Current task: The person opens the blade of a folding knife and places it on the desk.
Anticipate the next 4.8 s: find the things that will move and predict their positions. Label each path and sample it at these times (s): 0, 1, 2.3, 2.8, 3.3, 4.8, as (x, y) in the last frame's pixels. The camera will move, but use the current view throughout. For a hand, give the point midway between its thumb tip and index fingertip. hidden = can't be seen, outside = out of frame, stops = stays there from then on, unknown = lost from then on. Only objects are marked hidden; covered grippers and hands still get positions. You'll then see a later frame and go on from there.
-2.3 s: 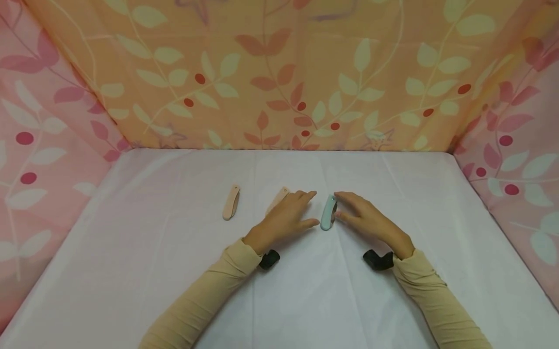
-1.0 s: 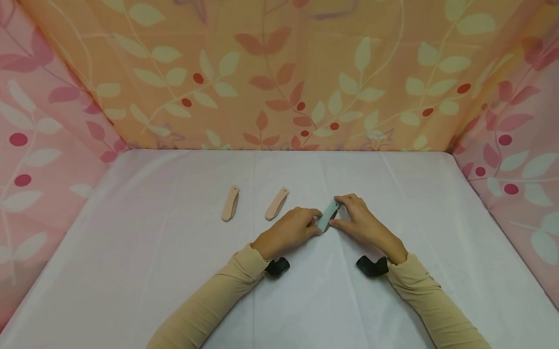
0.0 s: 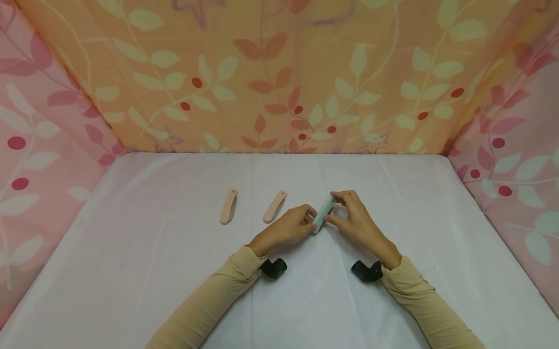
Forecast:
mint green folding knife: (323, 213) (323, 207) (321, 206) (320, 205) (318, 203) (313, 197)
left hand: (317, 223) (314, 216) (314, 215) (312, 214) stops
right hand: (329, 207) (331, 200) (322, 217) (326, 218) (325, 215) (331, 211)

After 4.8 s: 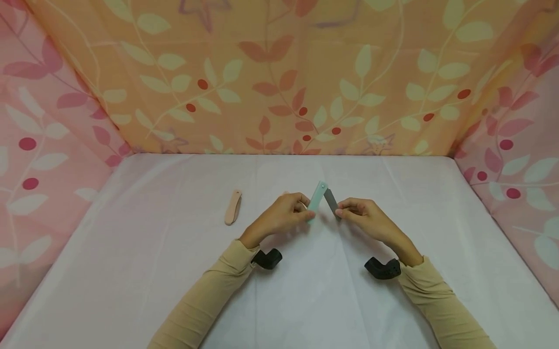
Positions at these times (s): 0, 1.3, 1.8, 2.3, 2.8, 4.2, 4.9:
mint green folding knife: (317, 199) (318, 196) (318, 198) (319, 202) (321, 205) (329, 215) (333, 221)
left hand: (312, 213) (314, 211) (312, 214) (312, 217) (312, 220) (316, 225) (324, 233)
right hand: (335, 212) (335, 213) (341, 210) (349, 210) (354, 207) (359, 199) (358, 197)

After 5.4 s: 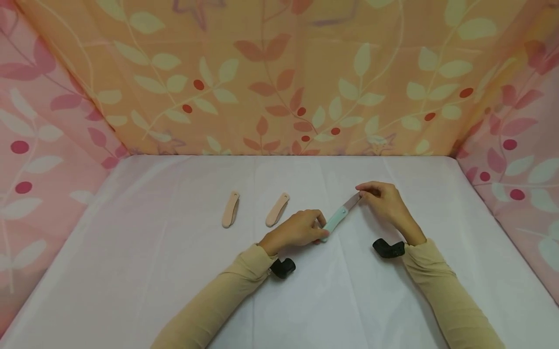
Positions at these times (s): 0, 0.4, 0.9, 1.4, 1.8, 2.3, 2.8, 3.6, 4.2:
left hand: (327, 232) (330, 231) (327, 229) (315, 223) (301, 221) (285, 217) (276, 214) (271, 218) (272, 219)
right hand: (360, 191) (358, 186) (356, 188) (345, 185) (331, 184) (313, 188) (300, 193) (289, 203) (288, 200)

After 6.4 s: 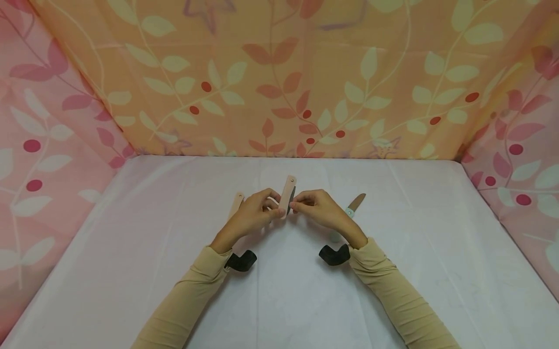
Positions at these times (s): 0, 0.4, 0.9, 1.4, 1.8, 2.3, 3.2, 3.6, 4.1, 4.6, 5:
pink folding knife: (286, 196) (287, 197) (285, 194) (284, 195) (282, 194) (282, 187) (282, 183) (281, 183) (282, 181) (282, 183) (284, 188)
left hand: (281, 208) (281, 209) (279, 207) (279, 208) (278, 210) (280, 202) (279, 198) (277, 199) (278, 197) (277, 200) (277, 204)
right hand: (289, 207) (294, 209) (291, 209) (291, 215) (297, 214) (298, 202) (300, 198) (305, 196) (303, 197) (308, 195) (317, 189)

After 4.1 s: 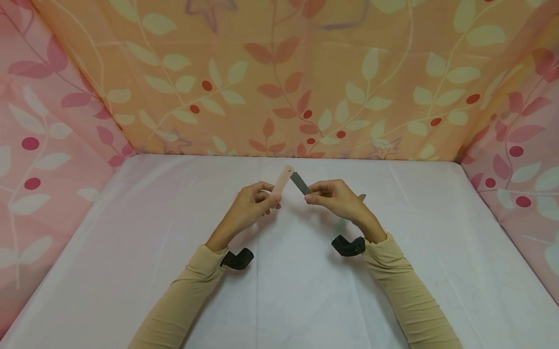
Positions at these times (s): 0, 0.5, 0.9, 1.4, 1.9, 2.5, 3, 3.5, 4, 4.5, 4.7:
pink folding knife: (282, 181) (282, 183) (285, 188) (291, 195) (296, 203) (298, 203) (301, 204) (305, 206) (310, 205) stops
left hand: (278, 197) (277, 200) (278, 204) (279, 212) (282, 218) (286, 218) (290, 217) (291, 216) (297, 220) stops
right hand: (304, 197) (309, 195) (318, 189) (324, 185) (326, 180) (328, 177) (330, 179) (334, 177) (338, 175) (339, 182) (341, 183)

